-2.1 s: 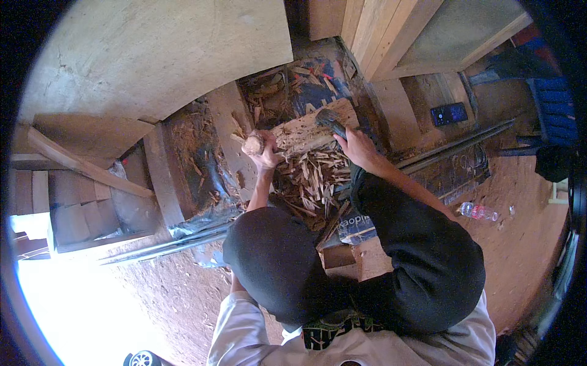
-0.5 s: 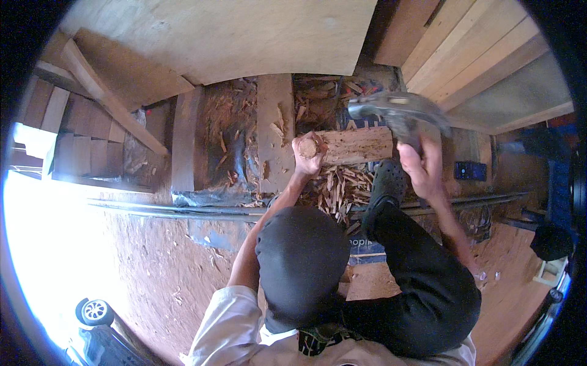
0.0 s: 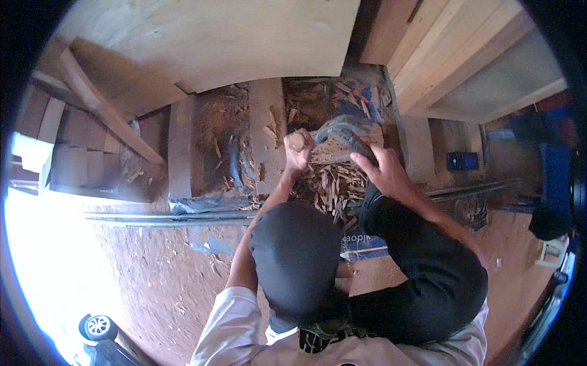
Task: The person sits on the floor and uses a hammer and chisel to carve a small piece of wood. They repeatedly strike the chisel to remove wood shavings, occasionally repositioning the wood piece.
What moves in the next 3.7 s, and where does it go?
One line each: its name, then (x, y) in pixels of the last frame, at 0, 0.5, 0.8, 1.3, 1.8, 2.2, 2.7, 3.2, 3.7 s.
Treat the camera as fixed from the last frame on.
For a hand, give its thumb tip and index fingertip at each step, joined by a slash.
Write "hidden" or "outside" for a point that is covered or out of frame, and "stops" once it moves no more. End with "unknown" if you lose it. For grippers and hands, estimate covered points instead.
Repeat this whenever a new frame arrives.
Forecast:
claw hammer: (360, 146) (364, 147) (363, 145) (369, 150) (369, 142) (372, 147) stops
wooden-handled chisel: (297, 144) (292, 131) (280, 158) (172, 188) (234, 107) (289, 121) (297, 130) (299, 127) (298, 123)
left hand: (313, 144)/(310, 145) (299, 121)/(296, 123) (278, 142)/(274, 141) (133, 181)/(143, 190) (253, 64)/(242, 71) (304, 109)/(297, 109) (306, 118)/(302, 116) (306, 113)/(303, 115) (305, 109)/(299, 110)
right hand: (357, 160)/(364, 151) (361, 152)/(369, 157) (360, 152)/(369, 153) (369, 163)/(378, 163) (371, 153)/(380, 153) (374, 159)/(383, 159) stops

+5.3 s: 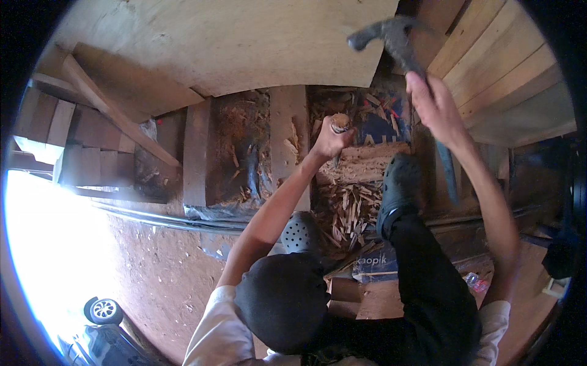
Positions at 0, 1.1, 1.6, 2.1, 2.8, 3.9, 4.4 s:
claw hammer: (413, 71) (407, 105) (437, 96) (433, 84) (377, 128) (388, 169) (387, 168)
wooden-handled chisel: (338, 131) (341, 133) (339, 133) (339, 134) (338, 137) (307, 155) (302, 150)
left hand: (355, 129)/(347, 135) (356, 134)/(348, 138) (354, 135)/(346, 139) (352, 134)/(347, 138) (350, 137)/(346, 141) (314, 142)/(310, 148) (297, 131)/(291, 139)
right hand: (406, 86)/(409, 102) (399, 115)/(404, 117) (421, 109)/(419, 112) (416, 101)/(411, 103) (381, 129)/(387, 126) (386, 177)/(396, 176) (385, 177)/(394, 177)

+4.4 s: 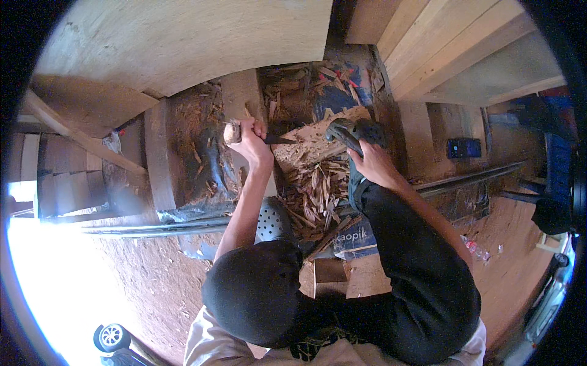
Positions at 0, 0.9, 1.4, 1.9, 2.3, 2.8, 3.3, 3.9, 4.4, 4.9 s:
claw hammer: (351, 142) (353, 139) (437, 61) (380, 77) (350, 127) (356, 141) stops
wooden-handled chisel: (257, 136) (267, 134) (305, 124) (294, 126) (286, 128) (273, 134) (260, 139) (260, 141) (265, 140) (270, 140)
left hand: (248, 118)/(243, 127) (280, 121)/(266, 124) (319, 120)/(315, 127) (310, 121)/(306, 129) (303, 122)/(297, 131) (272, 113)/(268, 119) (255, 117)/(253, 124) (267, 122)/(263, 129) (278, 125)/(273, 131) (282, 126)/(278, 136)
right hand: (351, 151)/(361, 150) (351, 146)/(358, 143) (411, 86)/(402, 85) (371, 96)/(372, 101) (349, 137)/(356, 137) (355, 149)/(366, 145) stops

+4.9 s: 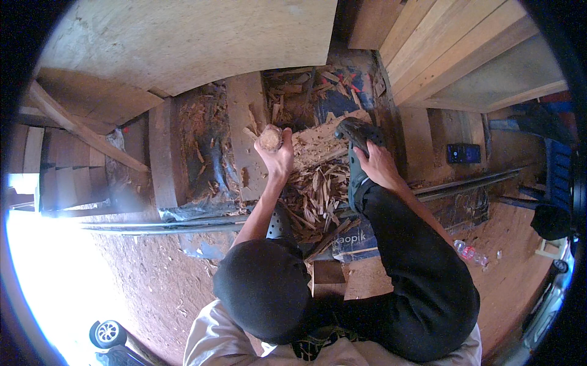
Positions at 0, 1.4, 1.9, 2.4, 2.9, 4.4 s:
claw hammer: (358, 141) (402, 158) (418, 143) (392, 145) (412, 139) (367, 138)
wooden-handled chisel: (272, 142) (312, 148) (313, 149) (318, 147) (321, 148) (297, 124)
left hand: (285, 128)/(281, 138) (321, 148)/(312, 145) (324, 152)/(313, 145) (328, 153)/(319, 143) (328, 154)/(319, 144) (309, 123)/(306, 124)
right hand: (356, 149)/(368, 148) (384, 169)/(386, 154) (391, 153)/(394, 142) (387, 160)/(392, 158) (390, 163)/(395, 150) (364, 149)/(373, 140)

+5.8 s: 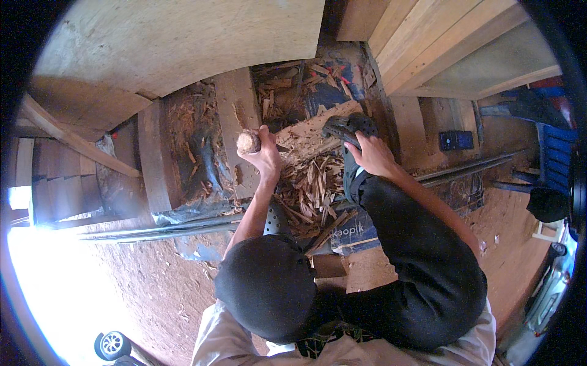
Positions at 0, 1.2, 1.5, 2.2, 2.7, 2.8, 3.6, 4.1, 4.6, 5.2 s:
claw hammer: (348, 136) (348, 136) (350, 136) (368, 119) (358, 126) (358, 113) (356, 110) (342, 131) stops
wooden-handled chisel: (255, 145) (280, 156) (285, 147) (307, 134) (308, 130) (310, 131) (299, 129) (288, 118) (285, 109) (264, 131)
left hand: (263, 126)/(258, 134) (293, 140)/(287, 146) (299, 136)/(293, 141) (317, 140)/(307, 123) (317, 137)/(310, 129) (317, 138)/(310, 130) (312, 134)/(306, 132) (303, 114)/(300, 119) (299, 96)/(296, 98) (262, 110)/(258, 114)
right hand: (347, 146)/(358, 140) (348, 145)/(358, 140) (350, 143)/(359, 136) (367, 129)/(371, 117) (361, 139)/(363, 119) (358, 127)/(362, 112) (356, 123)/(362, 121) (344, 143)/(353, 139) stops

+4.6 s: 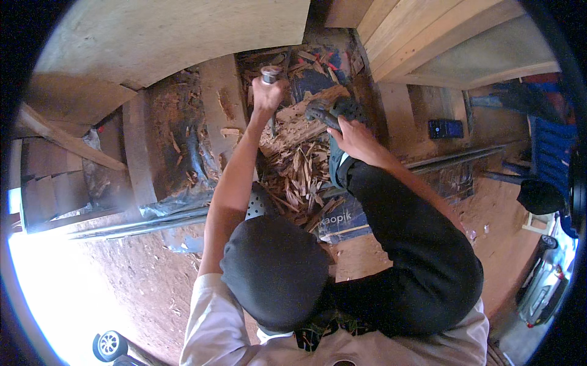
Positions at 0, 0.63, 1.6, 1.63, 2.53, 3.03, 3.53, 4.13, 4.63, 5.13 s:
claw hammer: (329, 120) (329, 118) (329, 120) (329, 121) (329, 118) (329, 118) (329, 117) (365, 102) (327, 109) (321, 108)
wooden-handled chisel: (271, 95) (249, 118) (247, 131) (247, 131) (247, 133) (249, 134) (253, 135) (263, 127) (275, 126) (275, 125)
left hand: (285, 82)/(282, 84) (247, 97)/(242, 101) (260, 114)/(251, 117) (261, 115)/(251, 118) (262, 118)/(256, 123) (263, 118)/(257, 124) (269, 118)/(264, 125) (275, 112)/(272, 123) (290, 121)/(283, 127) (290, 115)/(283, 120)
right hand: (330, 131)/(341, 125) (330, 130)/(341, 127) (331, 132)/(341, 129) (331, 132)/(341, 129) (331, 129)/(341, 126) (332, 129)/(341, 126) (330, 129)/(338, 124) (359, 122)/(356, 98) (324, 122)/(328, 105) (325, 126)/(330, 113)

